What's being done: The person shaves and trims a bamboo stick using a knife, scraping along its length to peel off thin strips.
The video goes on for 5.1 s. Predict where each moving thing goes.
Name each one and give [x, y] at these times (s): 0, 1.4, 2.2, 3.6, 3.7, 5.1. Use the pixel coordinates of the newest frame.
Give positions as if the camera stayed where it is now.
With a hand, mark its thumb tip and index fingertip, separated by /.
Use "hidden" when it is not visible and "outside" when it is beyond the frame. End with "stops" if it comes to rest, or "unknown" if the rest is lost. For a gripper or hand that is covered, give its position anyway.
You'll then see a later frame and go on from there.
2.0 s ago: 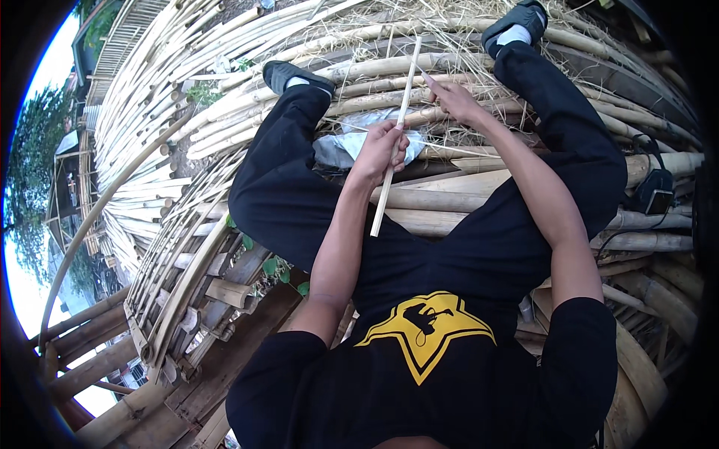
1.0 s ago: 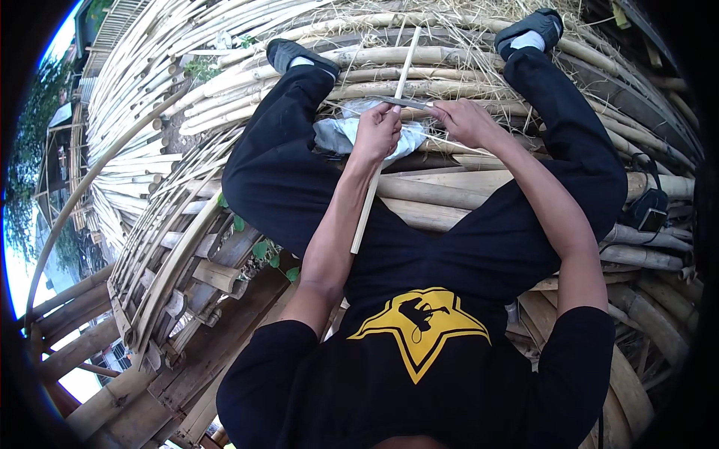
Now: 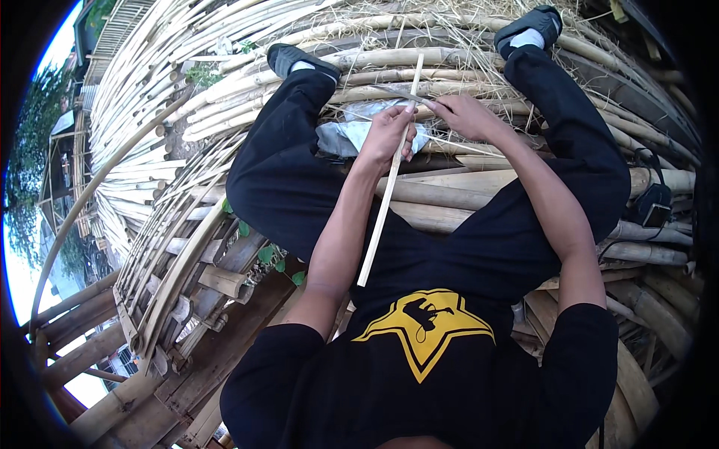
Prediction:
thin pale bamboo stick: [395, 165] [394, 167] [385, 170] [379, 178] [385, 175] [403, 109]
knife with black handle: [418, 99] [448, 64] [420, 103] [454, 71] [437, 78] [420, 96]
left hand: [410, 107]/[414, 118] [418, 125]/[422, 123] [406, 104]/[413, 112] stops
right hand: [431, 104]/[444, 113] [445, 72]/[450, 94] [434, 110]/[446, 117] [456, 78]/[467, 93] [435, 82]/[441, 104] [430, 102]/[446, 115]

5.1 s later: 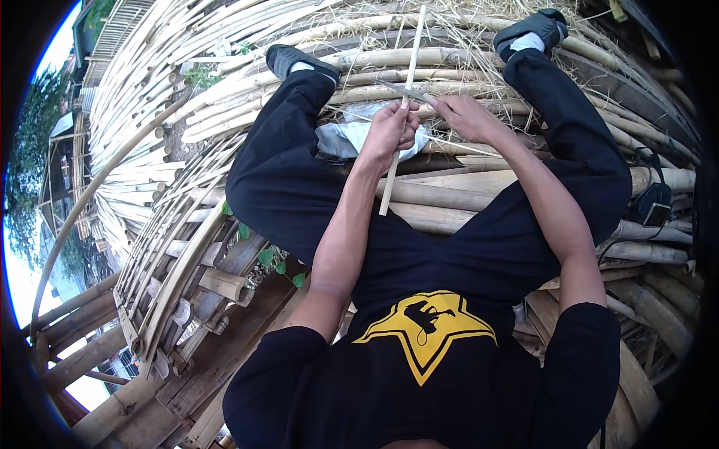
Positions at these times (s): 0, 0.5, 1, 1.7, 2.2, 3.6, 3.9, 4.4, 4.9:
thin pale bamboo stick: [403, 109] [403, 108] [402, 118] [395, 109] [395, 113] [397, 116] [397, 112] [392, 118] [393, 105]
knife with black handle: [420, 97] [422, 105] [476, 65] [419, 98] [422, 102] [419, 106] [423, 100] [436, 79] [423, 82]
left hand: [407, 105]/[418, 107] [404, 105]/[413, 114] [403, 120]/[408, 126] [396, 104]/[407, 106] [398, 108]/[406, 113] [400, 115]/[399, 120] [401, 115]/[400, 117] [394, 119]/[392, 124] [400, 109]/[402, 113]
right hand: [430, 102]/[447, 116] [432, 109]/[443, 114] [480, 68]/[490, 82] [435, 106]/[442, 105] [440, 106]/[448, 110] [430, 109]/[442, 116] [436, 102]/[445, 106] [451, 82]/[461, 87] [431, 88]/[443, 95]

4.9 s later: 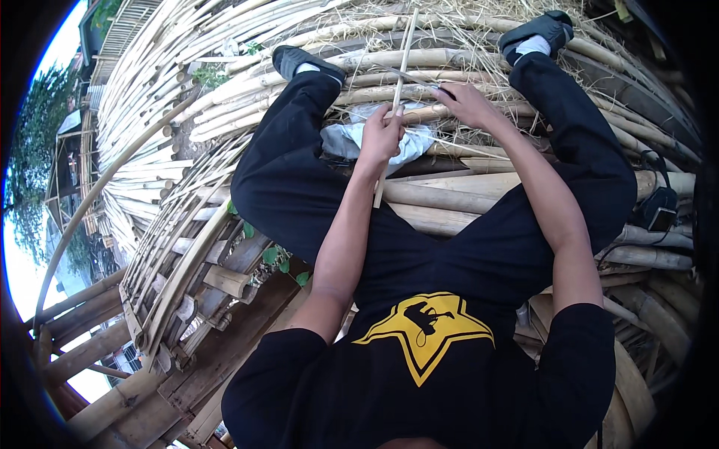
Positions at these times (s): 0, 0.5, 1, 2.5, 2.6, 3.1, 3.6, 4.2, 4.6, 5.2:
thin pale bamboo stick: [397, 107] [400, 115] [397, 115] [398, 122] [398, 122] [401, 129] [390, 144] [393, 132] stops
knife with black handle: [427, 84] [419, 97] [417, 104] [419, 96] [417, 97] [428, 104] [481, 72] [414, 101] [425, 103] [415, 107]
left hand: [403, 111]/[405, 114] [408, 105]/[413, 114] [404, 107]/[407, 110] [405, 107]/[410, 115] [407, 107]/[412, 114] [411, 113]/[418, 117] [401, 129]/[408, 129] [401, 108]/[407, 109] [404, 114]/[411, 113] [400, 112]/[406, 123]
right hand: [434, 89]/[446, 96] [432, 106]/[449, 111] [433, 109]/[444, 112] [430, 101]/[446, 108] [431, 101]/[446, 109] [436, 107]/[451, 111] [482, 77]/[491, 86] [425, 106]/[441, 116] [434, 106]/[446, 107] [423, 111]/[438, 119]

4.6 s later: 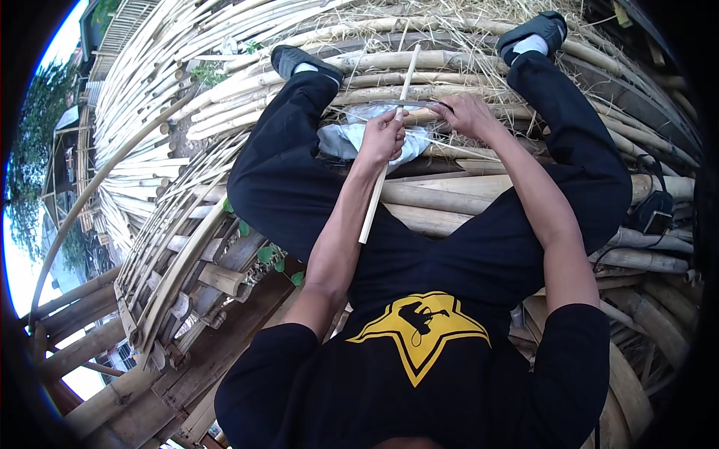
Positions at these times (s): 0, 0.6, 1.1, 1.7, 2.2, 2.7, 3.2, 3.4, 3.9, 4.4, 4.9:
thin pale bamboo stick: [392, 140] [391, 136] [386, 146] [412, 153] [391, 150] [385, 157] [404, 172] [397, 167] [389, 171] [392, 166] [393, 172]
knife with black handle: [425, 104] [415, 108] [495, 76] [437, 60] [414, 107] [493, 61] [439, 72] [416, 79] [420, 101] [420, 108] [430, 102]
left hand: [403, 115]/[410, 114] [399, 113]/[405, 124] [398, 129]/[405, 126] [422, 113]/[432, 126] [403, 109]/[404, 117] [399, 112]/[406, 113] [422, 112]/[432, 122] [410, 108]/[420, 117] [406, 113]/[411, 120] [412, 113]/[418, 120] [413, 117]/[417, 124]
right hand: [434, 107]/[446, 109] [422, 112]/[437, 121] [497, 84]/[507, 95] [427, 83]/[427, 96] [429, 113]/[445, 123] [494, 62]/[497, 78] [429, 91]/[436, 104] [431, 90]/[443, 104] [437, 107]/[449, 114] [434, 112]/[446, 120] [443, 106]/[454, 111]

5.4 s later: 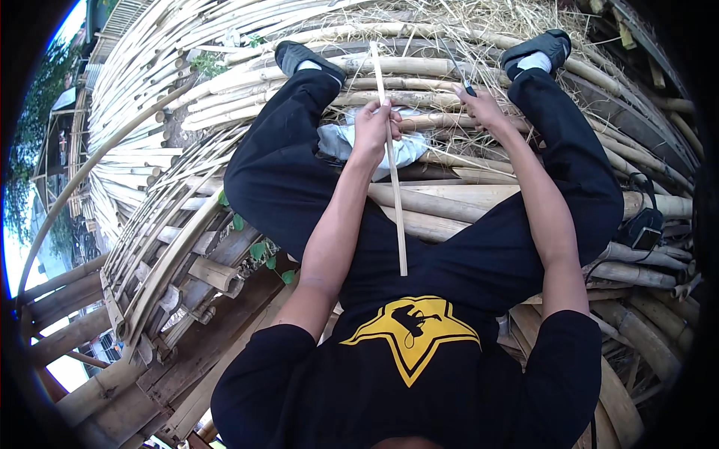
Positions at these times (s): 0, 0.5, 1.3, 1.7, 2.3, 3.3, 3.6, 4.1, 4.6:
thin pale bamboo stick: [391, 154] [350, 107] [405, 113] [404, 107] [412, 122] [384, 164] [391, 166] [385, 160] [386, 165]
knife with black handle: [461, 74] [435, 103] [489, 66] [487, 77] [508, 58] [421, 124] [413, 134] [409, 132] [405, 131]
left hand: [387, 99]/[394, 103] [308, 92]/[311, 96] [408, 111]/[394, 114] [405, 112]/[395, 109] [456, 118]/[446, 104] [399, 123]/[399, 129] [415, 142]/[414, 150] [404, 134]/[409, 144] [402, 138]/[411, 143]
right hand: [456, 89]/[465, 107] [436, 120]/[452, 127] [498, 84]/[513, 79] [499, 99]/[514, 93] [528, 79]/[538, 71] [429, 136]/[442, 137] [427, 139]/[440, 145] stops

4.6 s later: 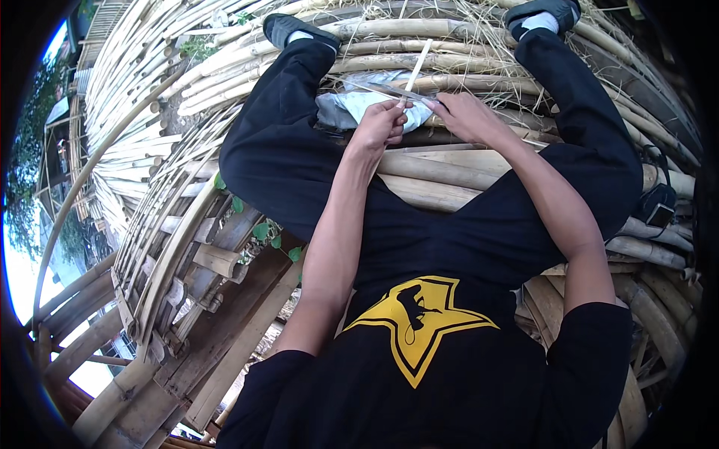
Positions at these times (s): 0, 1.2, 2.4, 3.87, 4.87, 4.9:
knife with black handle: [407, 95] [487, 45] [420, 86] [438, 67] [407, 99] [407, 98]
left hand: [404, 103]/[413, 108] [393, 104]/[402, 107] [409, 121]/[401, 111] [404, 103]/[409, 116] stops
right hand: [430, 102]/[446, 109] [490, 54]/[498, 64] [442, 90]/[445, 90] [459, 78]/[462, 78] [425, 113]/[437, 114] [425, 114]/[437, 115]

